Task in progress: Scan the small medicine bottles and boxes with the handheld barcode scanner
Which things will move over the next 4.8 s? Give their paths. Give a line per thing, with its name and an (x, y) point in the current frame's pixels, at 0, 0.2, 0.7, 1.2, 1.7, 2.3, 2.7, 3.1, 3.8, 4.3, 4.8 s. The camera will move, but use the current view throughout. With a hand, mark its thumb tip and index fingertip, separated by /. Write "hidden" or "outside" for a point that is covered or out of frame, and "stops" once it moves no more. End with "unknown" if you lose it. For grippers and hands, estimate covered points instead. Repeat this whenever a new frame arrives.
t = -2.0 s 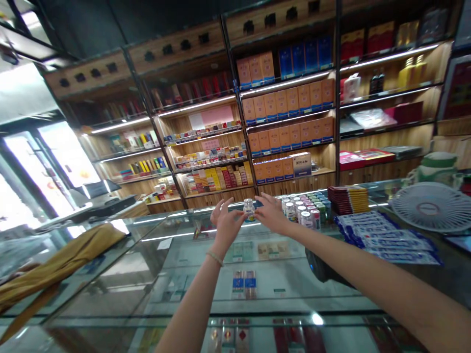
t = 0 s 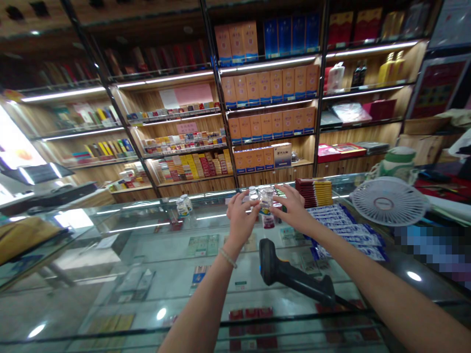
small white bottle with colorful label: (266, 200) (267, 199) (265, 200) (265, 204) (268, 205) (262, 209) stops
black handheld barcode scanner: (291, 275) (291, 275) (291, 275) (291, 275) (291, 275) (291, 275) (291, 275) (291, 275) (282, 268) (294, 252) (289, 252)
left hand: (257, 205)/(259, 203) (260, 207)/(261, 200) (269, 217)/(263, 210) (263, 220)/(261, 211) (262, 217)/(260, 202) stops
right hand: (269, 208)/(270, 202) (270, 206)/(272, 201) (268, 206)/(272, 201) (281, 200)/(272, 189) (283, 202)/(277, 194) (277, 209)/(276, 200) (276, 208)/(273, 197) (274, 235)/(273, 207) (278, 276)/(282, 263) (291, 269)/(292, 251) (294, 269)/(292, 256)

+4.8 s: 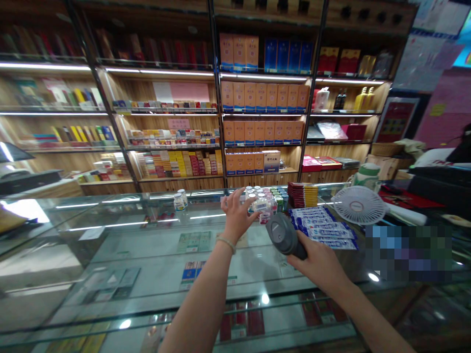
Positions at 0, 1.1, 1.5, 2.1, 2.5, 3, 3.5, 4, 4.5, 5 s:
black handheld barcode scanner: (288, 238) (278, 249) (289, 253) stops
left hand: (259, 212)/(255, 200) (259, 212)/(254, 200) (259, 212)/(254, 200) (259, 212)/(255, 200) (259, 212)/(254, 200) (253, 210)/(249, 199) (264, 212)/(259, 199) (267, 213)/(263, 202) (268, 213)/(261, 205) (269, 209)/(260, 202)
right hand: (291, 253)/(290, 243) (273, 263)/(277, 243) (273, 262)/(276, 238) (274, 266)/(270, 234) (278, 208)/(277, 194) (269, 201)/(268, 195) (277, 203)/(278, 197) (279, 205)/(277, 197) (280, 198)/(277, 191) (269, 204)/(273, 202)

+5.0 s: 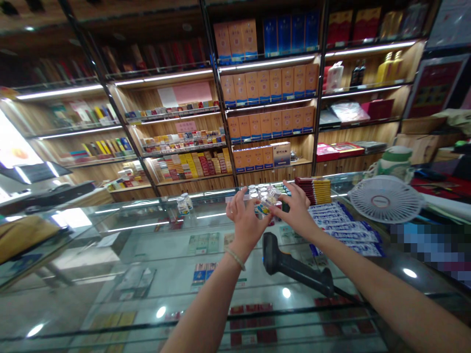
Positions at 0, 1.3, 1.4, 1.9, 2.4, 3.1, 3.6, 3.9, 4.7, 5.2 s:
small white bottle with colorful label: (265, 207) (250, 204) (250, 205) (252, 213) (253, 215) (253, 215) (255, 211) (255, 209) (256, 209) (254, 212)
left hand: (270, 212)/(259, 204) (248, 211)/(246, 213) (248, 213)/(246, 215) (249, 219)/(248, 220) (250, 223)/(246, 219) (250, 224)/(249, 208) (250, 221)/(251, 205) (252, 219)/(252, 204) (254, 219)/(251, 199) (204, 221)/(203, 205)
right hand: (269, 206)/(274, 203) (255, 209)/(257, 208) (255, 211)/(258, 210) (256, 219)/(260, 216) (257, 219)/(258, 209) (258, 220)/(255, 208) (264, 215)/(261, 198) (264, 217)/(261, 198) (263, 214)/(263, 196) (258, 209)/(255, 193)

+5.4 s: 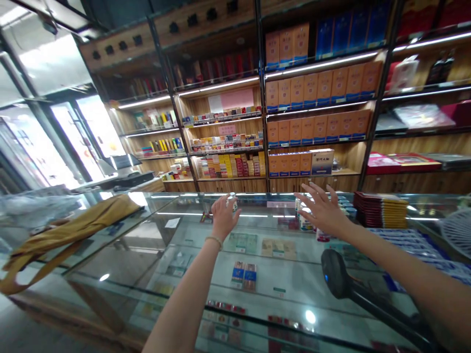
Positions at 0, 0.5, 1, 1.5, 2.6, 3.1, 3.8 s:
small white bottle with colorful label: (230, 204) (230, 204) (230, 204) (231, 206) (240, 201) (260, 195) (309, 204)
left hand: (239, 210)/(237, 198) (225, 208)/(226, 201) (226, 213)/(224, 200) (227, 216)/(228, 207) (235, 205)/(234, 206) (255, 200)/(254, 200) (303, 211)/(300, 209)
right hand: (299, 211)/(295, 194) (253, 210)/(249, 198) (236, 215)/(235, 202) (235, 214)/(235, 206) (244, 205)/(245, 206) (266, 199)/(266, 199) (318, 211)/(316, 212)

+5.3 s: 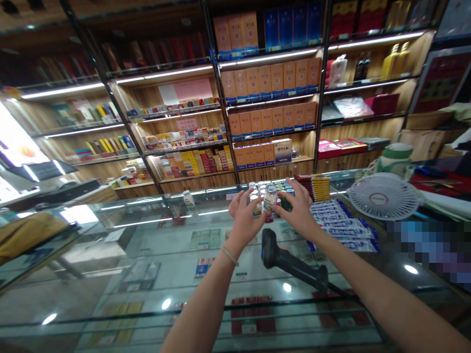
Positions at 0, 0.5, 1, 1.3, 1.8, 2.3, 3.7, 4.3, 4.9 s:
small white bottle with colorful label: (269, 199) (268, 201) (268, 204) (266, 206) (263, 205) (264, 207) (256, 207) stops
black handheld barcode scanner: (290, 263) (290, 263) (290, 263) (290, 263) (290, 263) (290, 263) (280, 253) (295, 235) (291, 244)
left hand: (266, 212)/(263, 201) (267, 214)/(263, 204) (260, 209)/(262, 207) (254, 207)/(258, 210) (265, 215)/(252, 191) (261, 213)/(256, 199) (257, 214)/(252, 200) stops
right hand: (272, 205)/(275, 197) (275, 203)/(274, 198) (277, 206)/(276, 191) (276, 207)/(277, 196) (278, 206)/(279, 197) (278, 207)/(277, 197) (279, 264)/(282, 249) (288, 256)/(287, 236) (285, 266)/(286, 244)

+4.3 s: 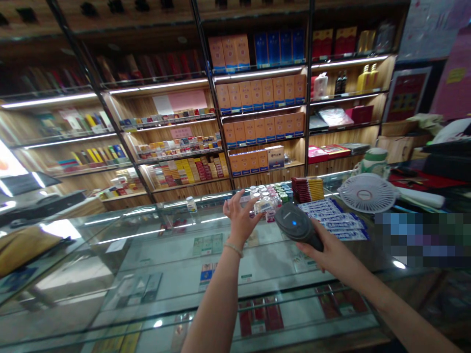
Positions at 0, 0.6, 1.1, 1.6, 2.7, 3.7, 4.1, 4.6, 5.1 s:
small white bottle with colorful label: (263, 206) (263, 205) (263, 205) (263, 205) (263, 206) (266, 204) (273, 204) (271, 202) (261, 202)
black handheld barcode scanner: (300, 227) (297, 236) (293, 234) (288, 246) (295, 257) stops
left hand: (263, 212)/(257, 200) (262, 211)/(257, 200) (263, 211)/(257, 200) (263, 212)/(257, 200) (263, 212)/(257, 200) (268, 215)/(260, 199) (265, 209)/(264, 206) (270, 213)/(264, 210) (261, 210)/(256, 209)
right hand: (298, 242)/(294, 228) (296, 252)/(294, 235) (302, 247)/(295, 232) (286, 255)/(290, 240) (283, 239)/(286, 222) (276, 199)/(273, 194) (280, 203)/(274, 194) (278, 198)/(275, 190) (265, 198)/(265, 197)

